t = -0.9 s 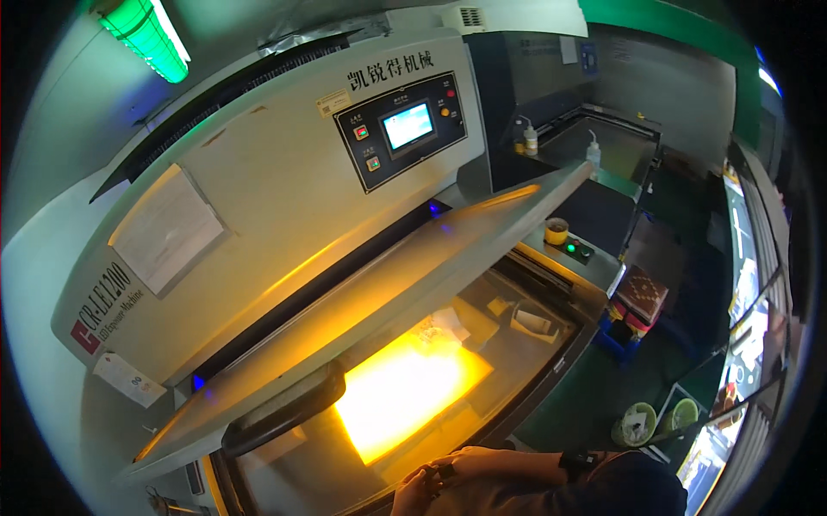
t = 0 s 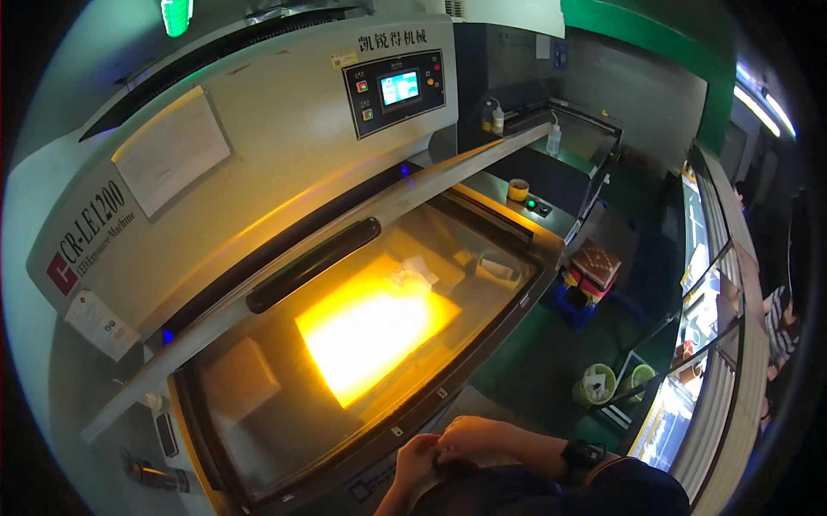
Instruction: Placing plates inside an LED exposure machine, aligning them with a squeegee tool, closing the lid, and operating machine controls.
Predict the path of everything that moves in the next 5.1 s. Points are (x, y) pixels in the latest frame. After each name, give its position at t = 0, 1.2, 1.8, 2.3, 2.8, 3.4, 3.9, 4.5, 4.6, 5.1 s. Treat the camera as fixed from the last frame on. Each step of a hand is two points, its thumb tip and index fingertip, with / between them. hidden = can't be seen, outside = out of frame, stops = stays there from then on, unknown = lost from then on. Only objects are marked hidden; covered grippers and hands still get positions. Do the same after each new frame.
exposure machine lid with black handle: (329, 239) (383, 293) (386, 285) (396, 295) (362, 308) (333, 355) stops
left hand: (436, 446)/(436, 440) (378, 440)/(389, 421) (425, 393)/(432, 382) (422, 388)/(431, 379) (430, 410)/(437, 404) (493, 438)/(491, 436) outside/(465, 515) outside outside (450, 479)/(423, 473)
right hand: (444, 458)/(449, 455) (455, 407)/(441, 398) (531, 221)/(540, 205) (530, 218)/(536, 203) (540, 218)/(550, 210) (496, 386)/(485, 387) (474, 482)/(480, 477) outside outside (427, 459)/(436, 464)

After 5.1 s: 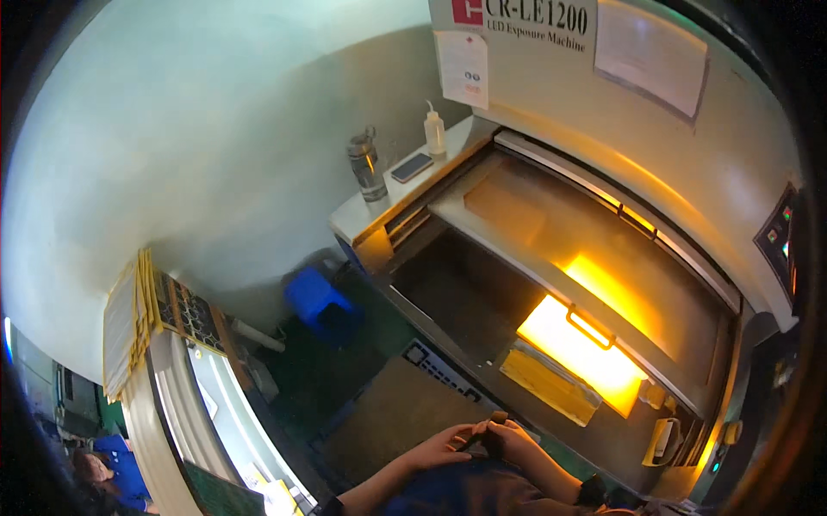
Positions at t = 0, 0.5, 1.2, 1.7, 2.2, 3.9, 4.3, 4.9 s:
exposure machine lid with black handle: (588, 264) (588, 264) (593, 301) (604, 318) (653, 287) (629, 166) stops
left hand: (472, 451)/(474, 424) (433, 343)/(441, 353) (375, 339)/(373, 328) (454, 265)/(454, 256) (487, 248)/(479, 229) (372, 494)/(408, 513) (398, 369)/(428, 354) (395, 180)/(363, 163)
right hand: (490, 425)/(482, 434) (543, 350)/(543, 332) (539, 401)/(557, 402) (580, 402)/(595, 405) (682, 282)/(686, 294) (286, 477)/(295, 478) (274, 494)/(289, 491) (482, 352)/(487, 350)

